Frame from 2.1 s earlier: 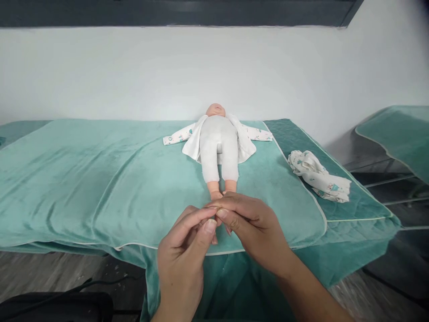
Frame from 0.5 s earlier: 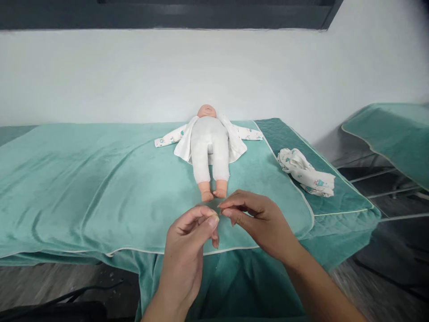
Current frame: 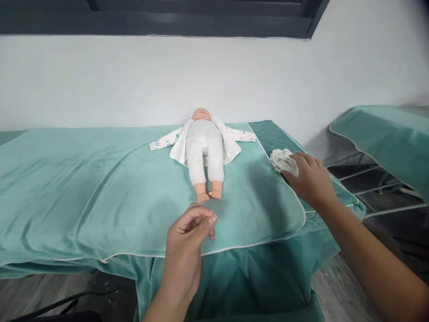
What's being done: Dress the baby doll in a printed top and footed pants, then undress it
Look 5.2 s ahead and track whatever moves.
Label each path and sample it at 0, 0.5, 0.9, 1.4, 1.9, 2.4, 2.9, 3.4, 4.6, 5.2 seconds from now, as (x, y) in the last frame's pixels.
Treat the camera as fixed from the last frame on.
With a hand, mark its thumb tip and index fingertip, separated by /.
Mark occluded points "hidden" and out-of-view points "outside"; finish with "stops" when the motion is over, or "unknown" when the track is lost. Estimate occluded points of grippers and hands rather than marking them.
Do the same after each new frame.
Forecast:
white printed baby pants: (286, 163) (278, 168) (214, 183) (181, 194) (174, 190) (180, 155) (189, 135) (170, 150) (180, 173) (193, 189)
left hand: (216, 214)/(213, 222) (195, 211)/(194, 230) (232, 224)/(214, 188) (180, 179)/(191, 176) (187, 169)/(189, 167) (159, 139)/(158, 124) (184, 117)/(186, 118) (155, 69)/(165, 94) (195, 115)/(193, 130) (209, 150)/(210, 150)
right hand: (283, 170)/(288, 159) (279, 167)/(283, 166) (232, 154)/(224, 161) (197, 184)/(201, 153) (183, 207)/(188, 149) (226, 142)/(212, 129) (211, 103)/(192, 77) (210, 69)/(215, 105) (194, 120)/(207, 135) (202, 166)/(201, 172)

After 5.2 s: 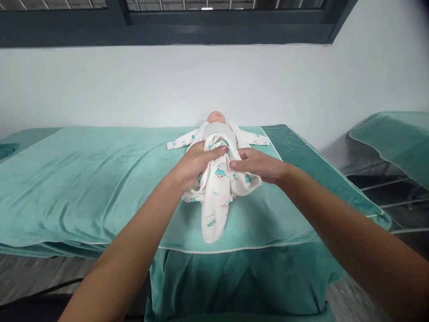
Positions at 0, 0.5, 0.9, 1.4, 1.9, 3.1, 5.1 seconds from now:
white printed baby pants: (220, 181) (222, 177) (227, 179) (226, 182) (229, 197) (228, 204) (231, 170)
left hand: (232, 148)/(229, 148) (228, 152)/(231, 149) (233, 172)/(237, 163) (225, 155)/(229, 150) (229, 182)/(227, 188) (234, 185)/(231, 193) (227, 161)/(230, 147)
right hand: (225, 162)/(221, 169) (231, 145)/(219, 156) (237, 139)/(225, 139) (236, 160)/(227, 158) (235, 191)/(233, 190) (237, 190)/(234, 190) (243, 152)/(240, 152)

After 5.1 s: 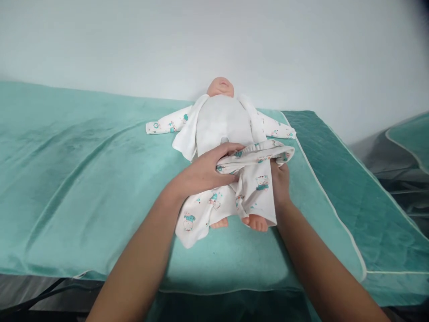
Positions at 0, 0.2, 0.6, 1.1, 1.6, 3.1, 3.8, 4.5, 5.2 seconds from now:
white printed baby pants: (243, 186) (240, 186) (232, 182) (220, 184) (217, 188) (229, 188) (229, 197) (235, 219) (225, 220)
left hand: (240, 177)/(248, 150) (237, 165)/(245, 148) (239, 161)/(233, 146) (224, 145)/(219, 146) (222, 143)/(212, 146) (231, 165)/(232, 157) (235, 180)/(231, 172) (239, 240)/(228, 238) (217, 224)/(216, 225)
right hand: (264, 156)/(258, 155) (258, 158)/(254, 156) (256, 155)/(257, 152) (223, 142)/(231, 146) (217, 167)/(228, 163) (228, 152)/(223, 151) (226, 178)/(226, 172) (229, 193)/(228, 197) (228, 198)/(236, 194)

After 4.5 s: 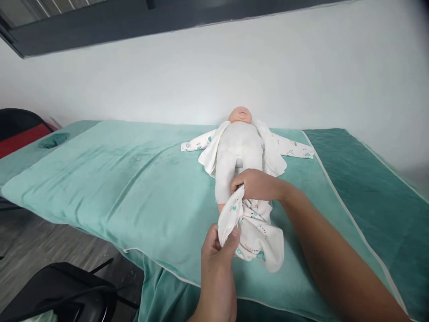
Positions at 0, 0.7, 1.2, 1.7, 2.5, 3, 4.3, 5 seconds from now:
white printed baby pants: (248, 226) (240, 226) (235, 210) (231, 203) (232, 189) stops
left hand: (239, 228)/(235, 231) (225, 216)/(226, 220) (216, 194)/(216, 200) unknown
right hand: (239, 198)/(238, 200) (237, 200)/(244, 198) (234, 195)/(239, 192) (237, 188)/(241, 186) (239, 170)/(243, 172) (230, 172)/(236, 173) (291, 155)/(295, 153) (298, 165)/(299, 157)

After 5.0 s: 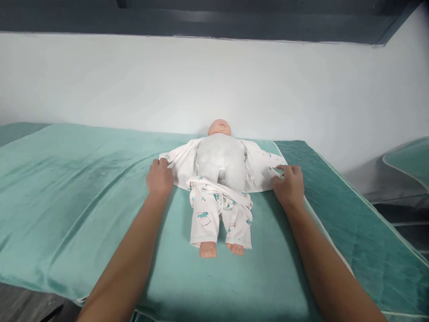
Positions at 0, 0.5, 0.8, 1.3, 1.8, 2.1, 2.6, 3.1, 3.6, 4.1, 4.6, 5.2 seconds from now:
white printed baby pants: (221, 207) (221, 207) (219, 213) (219, 207) (219, 204) (222, 201) (221, 196) stops
white printed baby top: (184, 161) (184, 151) stops
left hand: (169, 169)/(170, 164) (206, 182)/(205, 182) (202, 194)/(199, 194) (204, 173)/(198, 176) (206, 171)/(199, 175) (200, 165)/(195, 170) (198, 155)/(195, 160) (198, 144)/(196, 149) (206, 155)/(200, 165) (205, 154)/(210, 157) (206, 155)/(211, 159) (206, 162)/(198, 168)
right hand: (275, 176)/(275, 168) (241, 197)/(247, 198) (239, 204)/(243, 199) (242, 203)/(248, 203) (241, 195)/(244, 194) (253, 175)/(254, 179) (249, 164)/(254, 165) (240, 152)/(245, 151) (242, 168)/(243, 164) (240, 175)/(235, 165) (234, 171)/(230, 163) (235, 178)/(232, 171)

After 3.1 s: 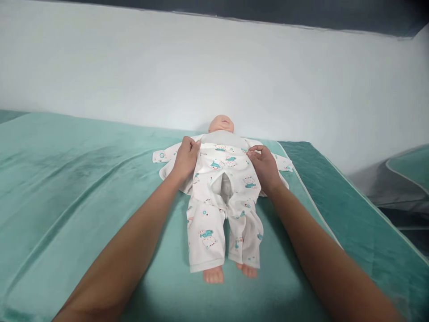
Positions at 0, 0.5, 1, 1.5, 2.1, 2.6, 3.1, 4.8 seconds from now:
left hand: (198, 142)/(195, 148) (207, 156)/(200, 167) (207, 154)/(212, 158) (207, 155)/(213, 160) (207, 163)/(198, 170) (195, 165)/(192, 163) (210, 173)/(206, 169) (202, 155)/(200, 157)
right hand: (247, 153)/(251, 152) (249, 172)/(249, 166) (246, 180)/(240, 168) (238, 175)/(234, 165) (240, 183)/(236, 175) (247, 179)/(249, 182) (242, 178)/(238, 178) (248, 165)/(248, 167)

